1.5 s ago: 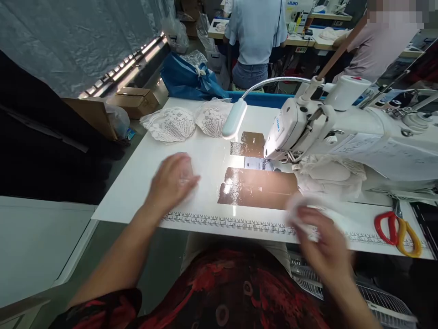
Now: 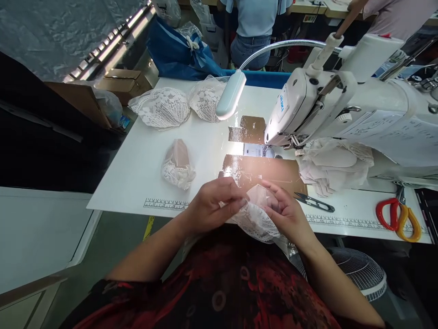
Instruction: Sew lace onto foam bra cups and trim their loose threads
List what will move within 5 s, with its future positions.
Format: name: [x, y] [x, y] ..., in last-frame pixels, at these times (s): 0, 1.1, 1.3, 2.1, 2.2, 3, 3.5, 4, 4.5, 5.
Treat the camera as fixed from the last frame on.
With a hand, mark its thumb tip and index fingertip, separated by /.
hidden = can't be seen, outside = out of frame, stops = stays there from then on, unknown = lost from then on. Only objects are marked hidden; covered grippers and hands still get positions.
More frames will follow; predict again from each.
lace-covered foam bra cup: [258, 212] [251, 206] [254, 190] [247, 210] [249, 212] [248, 213] [252, 214] [242, 156] [251, 171] [248, 156]
left hand: [244, 205]/[250, 206] [232, 176]/[238, 187] [236, 187]/[254, 187] [248, 217]/[251, 203] [248, 218]/[251, 207] [254, 202]/[248, 206] [267, 200]/[259, 202] [252, 157]/[248, 163] [262, 169]/[264, 169] [261, 158]/[264, 156]
right hand: [259, 206]/[258, 184] [271, 196]/[262, 204] [272, 193]/[263, 195] [252, 210]/[251, 212] [253, 207]/[253, 211] [257, 201]/[254, 193] [261, 195]/[263, 200] [286, 172]/[279, 169] [273, 175]/[262, 175] [273, 169]/[261, 161]

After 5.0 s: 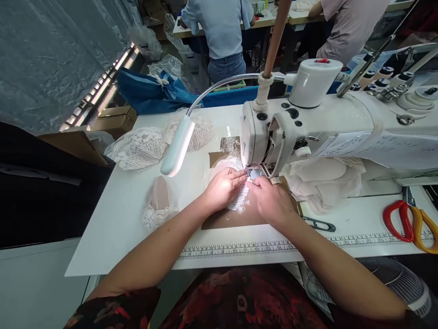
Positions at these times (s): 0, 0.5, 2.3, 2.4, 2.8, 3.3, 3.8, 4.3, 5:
lace-covered foam bra cup: hidden hidden [176, 190] [161, 193] [157, 199] stops
lace-covered foam bra cup: hidden hidden hidden [265, 242] [228, 264] [243, 281] [236, 257] [238, 258] [242, 239]
left hand: [245, 185]/[249, 179] [241, 180]/[246, 171] [168, 209]/[176, 198] [155, 209]/[163, 202] [215, 256]/[224, 239] [221, 308]/[217, 229] [212, 241]/[218, 246] [221, 260]/[226, 268] [235, 264]/[234, 256]

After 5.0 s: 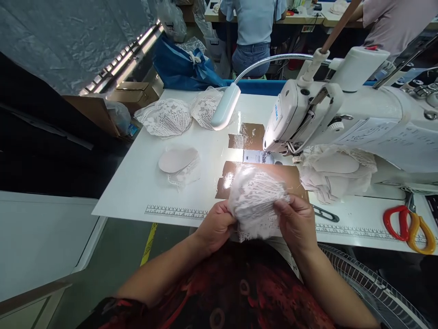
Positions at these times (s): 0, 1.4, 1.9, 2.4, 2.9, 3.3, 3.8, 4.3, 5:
lace-covered foam bra cup: [257, 203] [246, 222] [247, 222] [249, 225] [212, 169] [244, 167] [244, 169] [243, 160] [243, 163]
left hand: [247, 222]/[247, 217] [248, 217]/[252, 211] [252, 209]/[254, 212] [256, 210]/[255, 215] [206, 151]/[201, 158] [263, 180]/[265, 188] [261, 173]/[263, 169] [260, 166]/[264, 162] [251, 173]/[259, 172]
right hand: [274, 200]/[276, 208] [255, 206]/[256, 213] [257, 206]/[258, 212] [260, 208]/[259, 210] [286, 189]/[282, 183] [276, 175]/[265, 175] [271, 179]/[261, 171] [271, 178]/[260, 167] [273, 177]/[262, 170]

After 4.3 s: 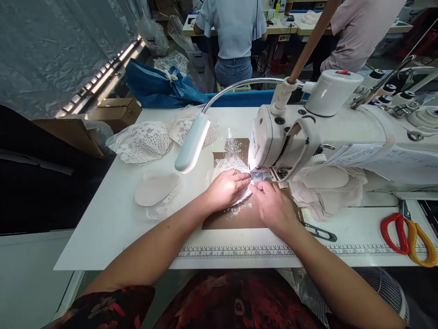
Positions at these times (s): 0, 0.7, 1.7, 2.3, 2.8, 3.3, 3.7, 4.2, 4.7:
lace-covered foam bra cup: [231, 181] [231, 186] [239, 205] [234, 200] [231, 200] [230, 196] [231, 196] [230, 197] [229, 193]
left hand: [249, 187]/[253, 182] [239, 197]/[248, 194] [246, 198]/[252, 182] [246, 198]/[242, 201] [243, 200]/[245, 197] [246, 207]/[254, 204] [245, 207]/[254, 204] [245, 208]/[254, 199] [243, 205]/[253, 196]
right hand: [263, 198]/[250, 186] [264, 198]/[252, 191] [263, 195]/[252, 187] [268, 196]/[258, 193] [263, 210]/[255, 207] [268, 214]/[255, 208] [269, 213]/[256, 208] [266, 210]/[255, 204] [265, 208]/[256, 204]

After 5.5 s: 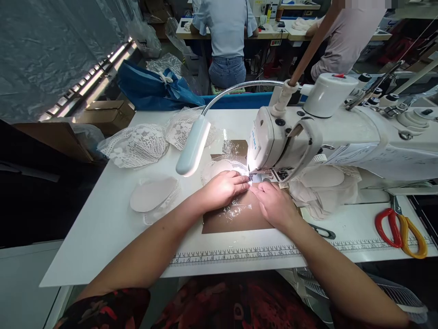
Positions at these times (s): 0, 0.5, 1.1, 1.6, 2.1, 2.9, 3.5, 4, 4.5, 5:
lace-covered foam bra cup: [226, 177] [223, 173] [235, 202] [234, 203] [233, 196] [232, 182] [231, 178] stops
left hand: [241, 189]/[251, 188] [239, 183]/[249, 178] [246, 197]/[243, 193] [247, 204]/[247, 195] [243, 196]/[251, 187] [244, 190]/[251, 185] [245, 196]/[250, 188] [244, 197]/[250, 191] [247, 198]/[250, 186] [246, 197]/[248, 187]

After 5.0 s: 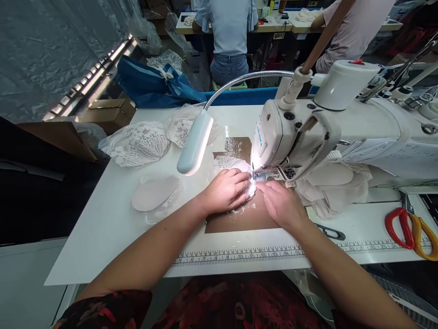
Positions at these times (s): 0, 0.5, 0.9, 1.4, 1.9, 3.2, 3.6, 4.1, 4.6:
lace-covered foam bra cup: [156, 196] [156, 196] [156, 196] [156, 196] [156, 196] [248, 204] [249, 208] [245, 210] [236, 203]
lace-covered foam bra cup: [233, 175] [232, 173] [231, 172] [229, 168] [227, 162] [210, 162] stops
left hand: [250, 196]/[251, 185] [250, 193]/[252, 186] [249, 192]/[253, 185] [248, 187]/[251, 182] [238, 175]/[241, 168] [245, 191]/[249, 180] [242, 188]/[247, 182] [251, 203]/[253, 186] [244, 192]/[252, 182]
right hand: [268, 194]/[256, 185] [266, 194]/[254, 185] [266, 194]/[254, 188] [264, 192]/[253, 182] [264, 193]/[254, 186] [259, 205]/[262, 212] [262, 197]/[258, 194] [261, 195]/[255, 186] [263, 191]/[255, 184]

